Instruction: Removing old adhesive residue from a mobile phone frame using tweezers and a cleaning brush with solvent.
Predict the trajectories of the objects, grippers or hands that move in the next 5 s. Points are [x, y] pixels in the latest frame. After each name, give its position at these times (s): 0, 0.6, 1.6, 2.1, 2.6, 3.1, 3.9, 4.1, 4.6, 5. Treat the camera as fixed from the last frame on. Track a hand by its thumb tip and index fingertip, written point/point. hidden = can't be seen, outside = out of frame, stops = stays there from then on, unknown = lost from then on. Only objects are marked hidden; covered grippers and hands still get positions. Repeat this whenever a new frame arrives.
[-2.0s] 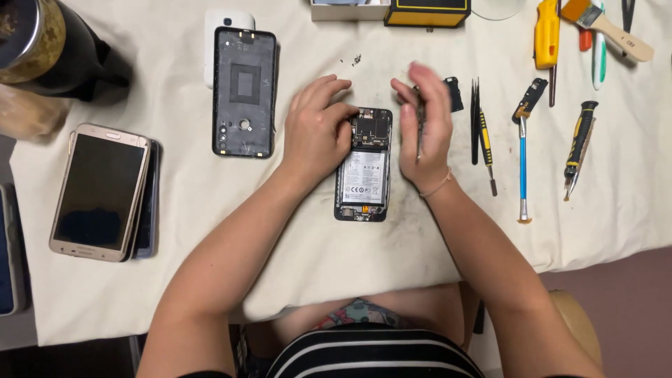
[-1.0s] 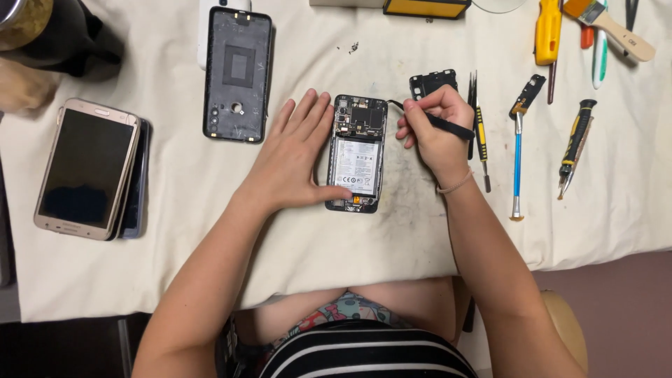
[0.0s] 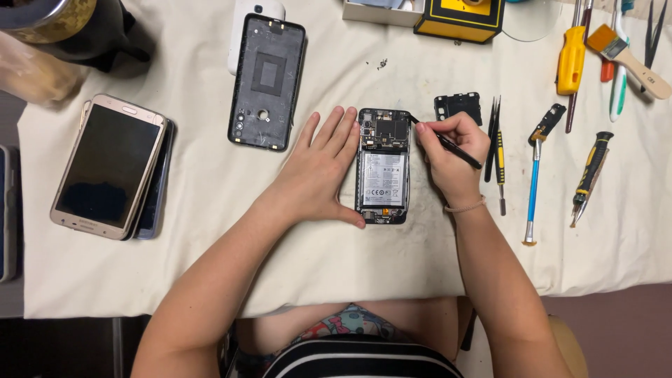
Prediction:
black curved tweezers: [445, 143] [434, 136] [426, 140] [415, 134] [414, 142] [417, 145] [413, 145] [420, 146] [419, 152] [421, 154]
right hand: [421, 123]/[432, 124] [416, 127]/[424, 122] [412, 126]/[422, 126] [399, 124]/[410, 123] [399, 129]/[409, 130] [402, 135]/[413, 134] [403, 133]/[417, 135] [404, 135]/[418, 134] [403, 140]/[416, 142] [401, 146]/[417, 146]

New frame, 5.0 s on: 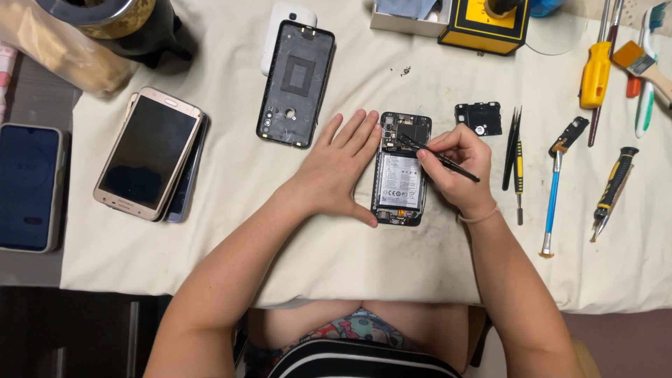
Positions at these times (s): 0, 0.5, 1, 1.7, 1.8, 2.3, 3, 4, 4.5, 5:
black curved tweezers: [440, 159] [434, 157] [438, 160] [455, 156] [461, 153] [470, 152] [482, 147] [473, 140] [466, 143] [457, 145]
right hand: [420, 150]/[436, 150] [416, 150]/[431, 149] [419, 155]/[435, 153] [434, 158]/[447, 151] [438, 157]/[451, 149] [451, 160]/[463, 151] [461, 149]/[475, 144] [457, 129]/[470, 131] [445, 134]/[460, 135] [438, 137]/[453, 138]

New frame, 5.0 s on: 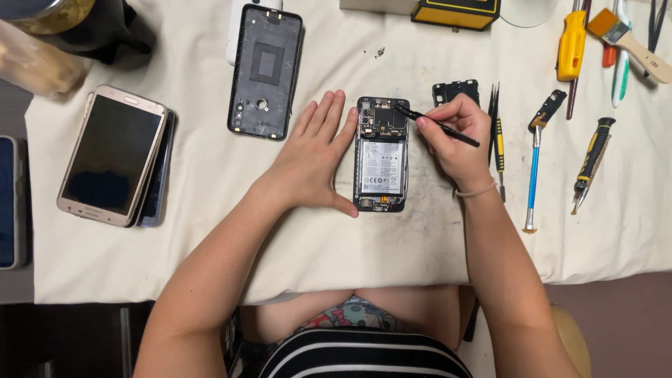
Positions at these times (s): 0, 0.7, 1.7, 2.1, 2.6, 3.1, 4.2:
black curved tweezers: [438, 126] [442, 194] [415, 250] [418, 243] [428, 236] [395, 254] [634, 180]
left hand: [357, 220]/[355, 109] [357, 217]/[359, 109] [353, 216]/[359, 110] [349, 218]/[358, 112] [353, 214]/[356, 113] [354, 213]/[356, 111] [364, 216]/[368, 99]
right hand: [418, 119]/[434, 119] [432, 179]/[444, 189] [405, 231]/[417, 240] [409, 222]/[420, 233] [415, 216]/[429, 227] [389, 237]/[398, 243] [611, 173]/[617, 201]

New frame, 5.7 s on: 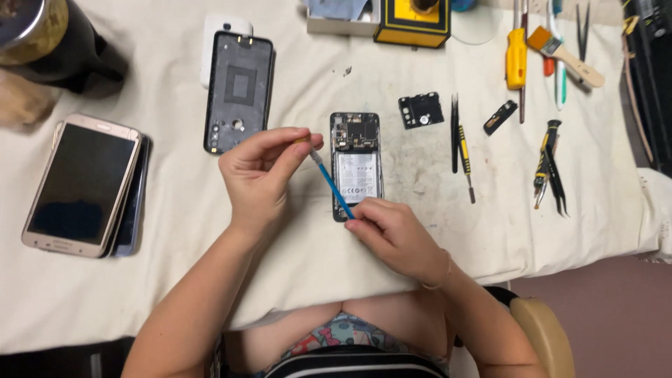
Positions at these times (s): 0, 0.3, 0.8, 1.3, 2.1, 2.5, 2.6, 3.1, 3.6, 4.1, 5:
blue double-ended brush: [332, 185] [293, 151] [300, 148] [303, 152] [302, 154] [304, 157] [304, 156] [305, 159] [304, 160] [301, 146] [331, 148]
dark needle-tip solvent bottle: [424, 3] [424, 3] outside [302, 90] [289, 106] [323, 93] [330, 91] [335, 114] [372, 92] outside [432, 7]
left hand: [310, 146]/[305, 130] [287, 140]/[275, 111] [304, 148]/[300, 119] [306, 152]/[307, 128] [309, 151]/[306, 130] [309, 154]/[309, 134] [308, 154]/[309, 134] [310, 156]/[311, 135] [310, 157]/[312, 138] [307, 151]/[308, 130] [327, 165]/[269, 99]
right hand: [348, 221]/[350, 228] [361, 121]/[369, 89] outside [374, 45]/[358, 42] [358, 40]/[348, 52] [355, 33]/[369, 44] [359, 31]/[373, 45] [357, 50]/[366, 57] [414, 44]/[375, 47] outside [338, 143]/[334, 117]

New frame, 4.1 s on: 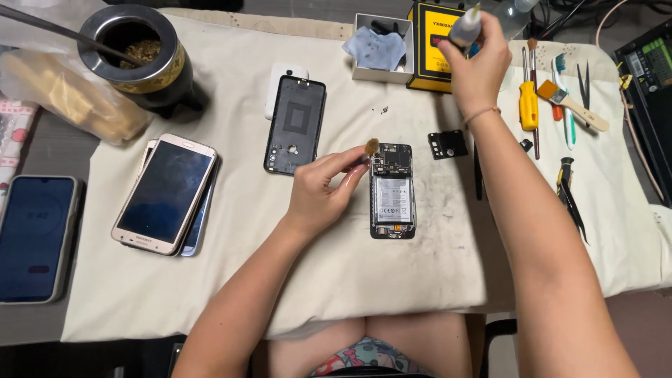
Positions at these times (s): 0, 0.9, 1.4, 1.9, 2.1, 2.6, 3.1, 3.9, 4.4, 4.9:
opened phone frame with battery: [392, 191] [392, 191] [394, 182] [380, 164] [379, 166] [378, 167] [376, 165] [377, 164] stops
blue double-ended brush: [355, 164] [377, 168] [479, 127] [461, 142] [458, 143] [445, 130] [438, 123] [436, 139] [455, 140] [460, 131]
dark needle-tip solvent bottle: [465, 30] [466, 59] [466, 59] [466, 59] [466, 59] [466, 59] [466, 59] hidden hidden hidden
left hand: [362, 166]/[367, 148] [374, 182]/[331, 124] [398, 235]/[389, 157] [361, 215]/[340, 158] stops
right hand: [441, 44]/[466, 19] [381, 165]/[382, 142] [453, 132]/[438, 133] [435, 143]/[423, 156] [430, 145]/[420, 156] [421, 133]/[410, 149] [414, 129]/[406, 144] [412, 139]/[400, 154] [430, 145]/[422, 167] [435, 131]/[420, 145]

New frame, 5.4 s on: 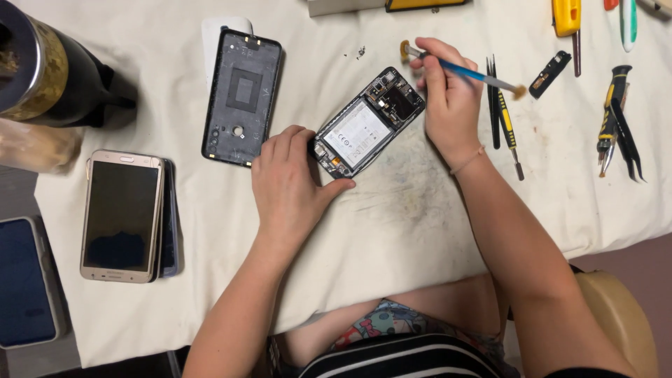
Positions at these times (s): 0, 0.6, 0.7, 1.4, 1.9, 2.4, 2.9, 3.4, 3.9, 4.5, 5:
blue double-ended brush: [463, 71] [403, 75] [383, 97] [400, 112] [374, 118] [398, 121] [399, 128] [363, 124] [361, 144] [370, 129] [399, 153]
left hand: [357, 185]/[312, 136] [355, 182]/[313, 144] [355, 181]/[314, 144] [355, 182]/[314, 142] [355, 181]/[312, 143] [354, 183]/[314, 143] [352, 181]/[313, 142] [352, 180]/[312, 155] [351, 179]/[311, 150] [351, 177]/[307, 138] [351, 177]/[308, 135]
right hand: [428, 60]/[412, 55] [361, 96]/[360, 103] [346, 111]/[346, 117] [362, 123]/[364, 131] [341, 125]/[344, 130] [364, 125]/[368, 133] [370, 141]/[367, 155] [335, 132]/[331, 145] [334, 141]/[331, 150] [337, 136]/[333, 153] [361, 153]/[357, 166]

